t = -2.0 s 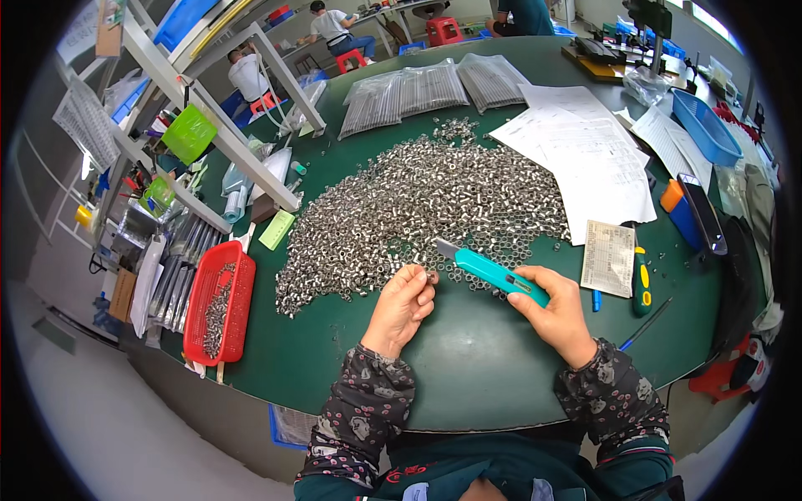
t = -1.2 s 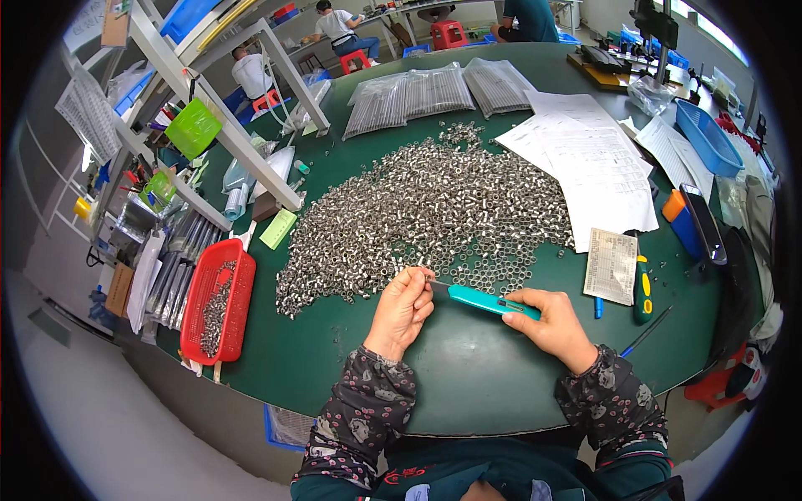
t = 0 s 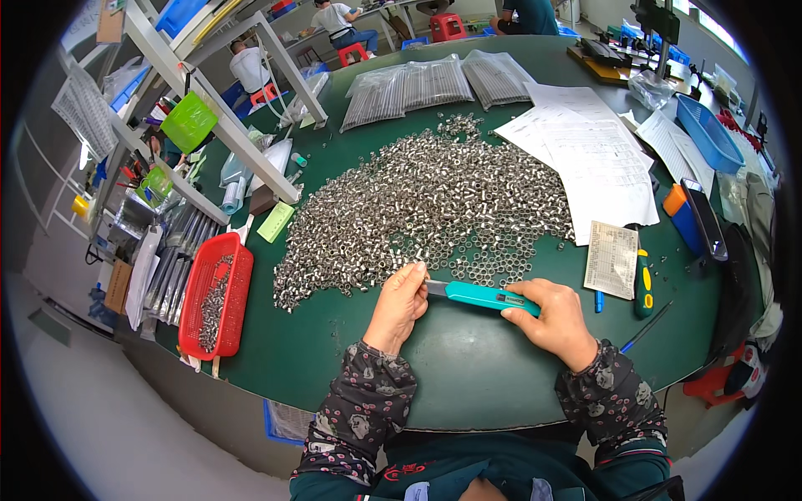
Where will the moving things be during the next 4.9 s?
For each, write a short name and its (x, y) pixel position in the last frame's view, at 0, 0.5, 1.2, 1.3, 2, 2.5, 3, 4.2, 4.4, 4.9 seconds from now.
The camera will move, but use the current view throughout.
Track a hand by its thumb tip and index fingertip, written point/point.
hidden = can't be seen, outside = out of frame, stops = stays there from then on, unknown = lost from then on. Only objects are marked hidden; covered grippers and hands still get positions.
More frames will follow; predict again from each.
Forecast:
teal utility knife: (486, 297) (494, 276) (486, 292) (486, 292) (482, 298) (496, 273) (486, 292) (488, 287) (485, 295) (483, 288)
left hand: (417, 262)/(426, 281) (412, 261)/(419, 283) (410, 262)/(424, 258) (409, 263)/(424, 258) (411, 263)/(423, 269) (407, 261)/(423, 266) (411, 265)/(421, 261) stops
right hand: (507, 316)/(512, 291) (517, 299)/(523, 276) (505, 313)/(510, 289) (504, 314)/(509, 291) (501, 317)/(503, 300) (516, 298)/(523, 276) (503, 311)/(509, 291) stops

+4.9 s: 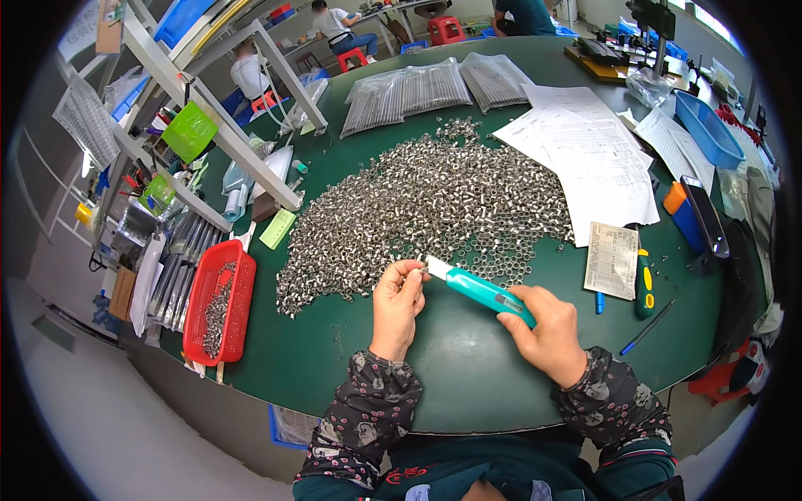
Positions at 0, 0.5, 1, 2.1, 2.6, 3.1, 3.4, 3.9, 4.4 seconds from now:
teal utility knife: (484, 292) (483, 300) (490, 283) (482, 300) (481, 301) (508, 259) (503, 265) (492, 284) (485, 297)
small metal ring: (424, 269) (425, 270) (422, 266) (420, 272) (413, 271) (445, 277) hidden hidden hidden
left hand: (417, 271)/(420, 265) (422, 272)/(424, 266) (412, 269)/(420, 265) (411, 266)/(419, 281) (401, 264)/(414, 287) (436, 275)/(441, 281) (474, 293)/(467, 284) (419, 272)/(422, 268) (415, 268)/(424, 265)
right hand: (503, 315)/(512, 297) (503, 317)/(507, 304) (509, 307)/(518, 287) (503, 318)/(510, 296) (501, 320)/(507, 298) (523, 290)/(531, 271) (519, 294)/(527, 273) (509, 308)/(516, 287) (503, 316)/(506, 300)

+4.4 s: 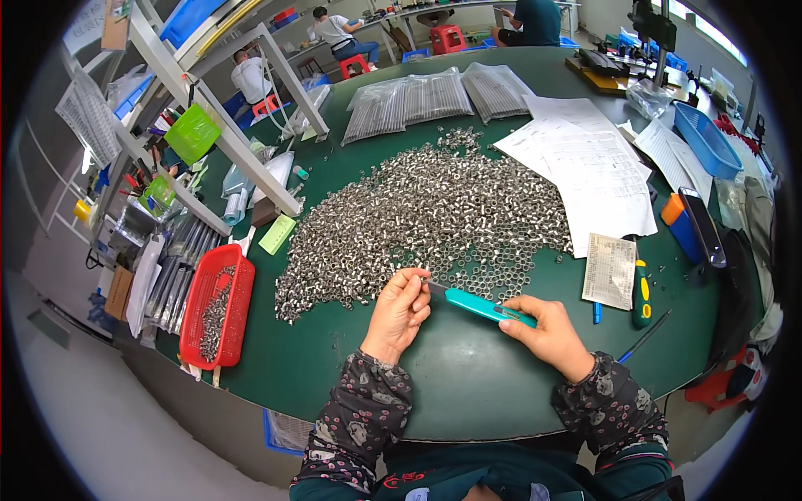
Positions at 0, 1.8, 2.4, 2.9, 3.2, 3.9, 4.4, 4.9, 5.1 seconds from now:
small metal ring: (425, 279) (423, 283) (406, 277) (415, 274) (422, 276) (424, 288) (426, 293) (434, 302) (431, 295)
left hand: (415, 277)/(423, 274) (415, 276)/(422, 290) (400, 270)/(409, 294) (406, 274)/(413, 277) (410, 274)/(420, 274) (416, 277)/(424, 288) (419, 279)/(420, 297) (431, 291)/(427, 307) (426, 283)/(430, 296)
right hand: (502, 326)/(505, 309) (504, 328)/(510, 308) (509, 335)/(512, 313) (508, 325)/(513, 305) (505, 327)/(510, 308) (504, 328)/(509, 312) (507, 326)/(512, 306) (525, 319)/(526, 297) (527, 314)/(528, 293)

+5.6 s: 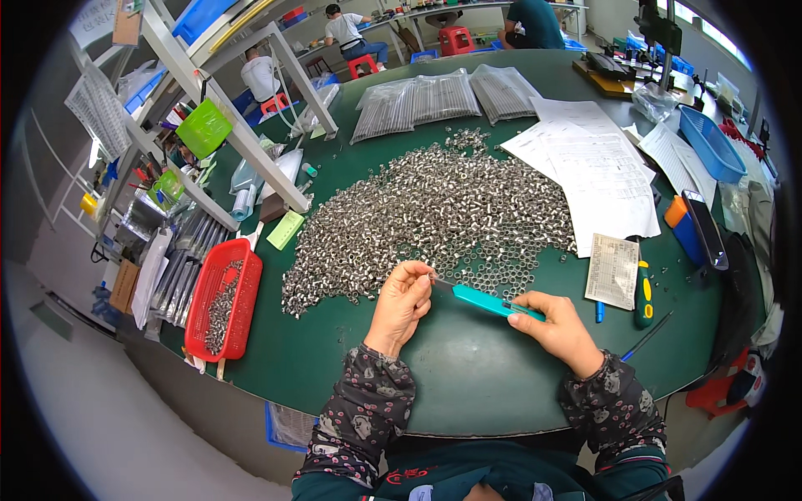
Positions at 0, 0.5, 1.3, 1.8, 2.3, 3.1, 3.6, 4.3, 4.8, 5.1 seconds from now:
teal utility knife: (491, 303) (497, 287) (493, 301) (494, 296) (488, 298) (489, 301) (491, 301) (488, 305) (486, 301) (493, 300)
right hand: (510, 320)/(515, 310) (514, 314)/(523, 293) (511, 318)/(520, 305) (513, 317)/(520, 306) (513, 315)/(512, 311) (511, 320)/(518, 302) (510, 318)/(515, 304) (509, 321)/(511, 310) (512, 322)/(520, 301) (513, 318)/(518, 300)

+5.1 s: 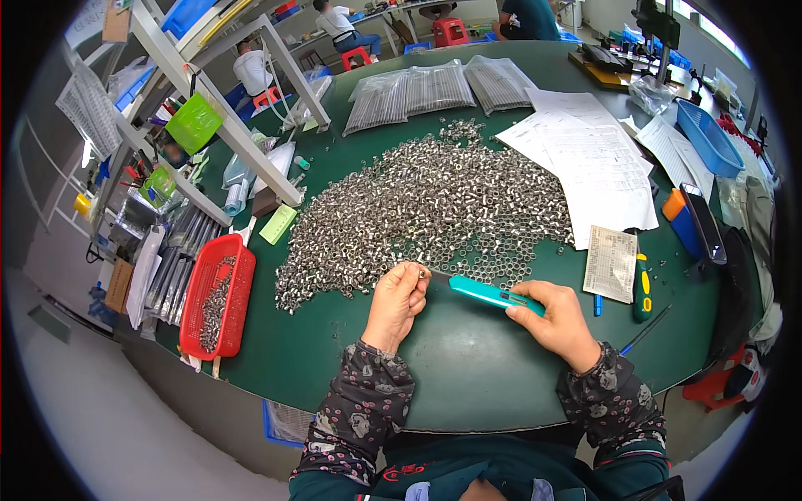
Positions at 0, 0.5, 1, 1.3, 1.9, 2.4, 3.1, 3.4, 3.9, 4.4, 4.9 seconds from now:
teal utility knife: (489, 293) (484, 295) (484, 301) (493, 281) (484, 297) (491, 290) (484, 294) (481, 295) (491, 285) (496, 279) (487, 290)

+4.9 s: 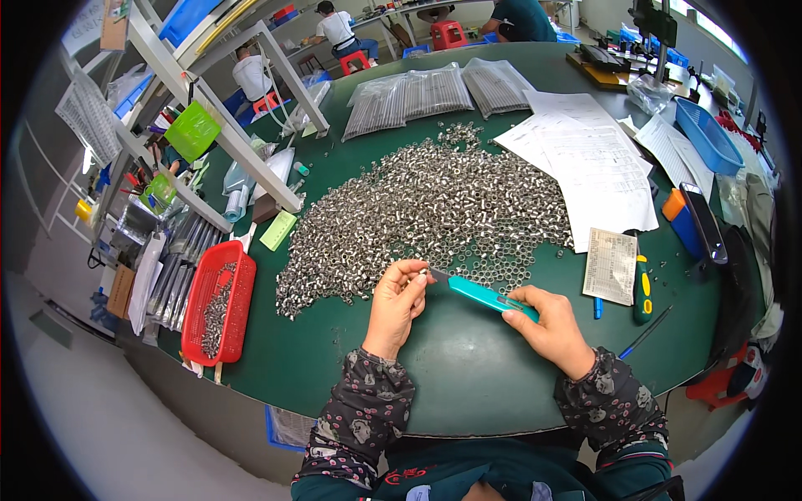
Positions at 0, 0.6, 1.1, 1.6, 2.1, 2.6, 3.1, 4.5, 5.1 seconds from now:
teal utility knife: (486, 296) (487, 298) (484, 301) (494, 289) (484, 299) (512, 252) (503, 257) (484, 300) (483, 300)
small metal ring: (425, 272) (426, 272) (427, 273) (426, 272) (427, 279) (486, 290) hidden hidden hidden
left hand: (421, 277)/(424, 265) (421, 276)/(422, 268) (422, 277)/(425, 266) (420, 275)/(423, 268) (422, 280)/(426, 272) (478, 292)/(479, 289) (490, 303)/(485, 296) (420, 272)/(429, 275) (419, 272)/(429, 281)
right hand: (506, 314)/(512, 301) (507, 315)/(512, 303) (504, 319)/(509, 307) (511, 309)/(519, 292) (510, 315)/(519, 295) (530, 281)/(541, 261) (522, 285)/(535, 264) (505, 317)/(511, 302) (508, 318)/(516, 298)

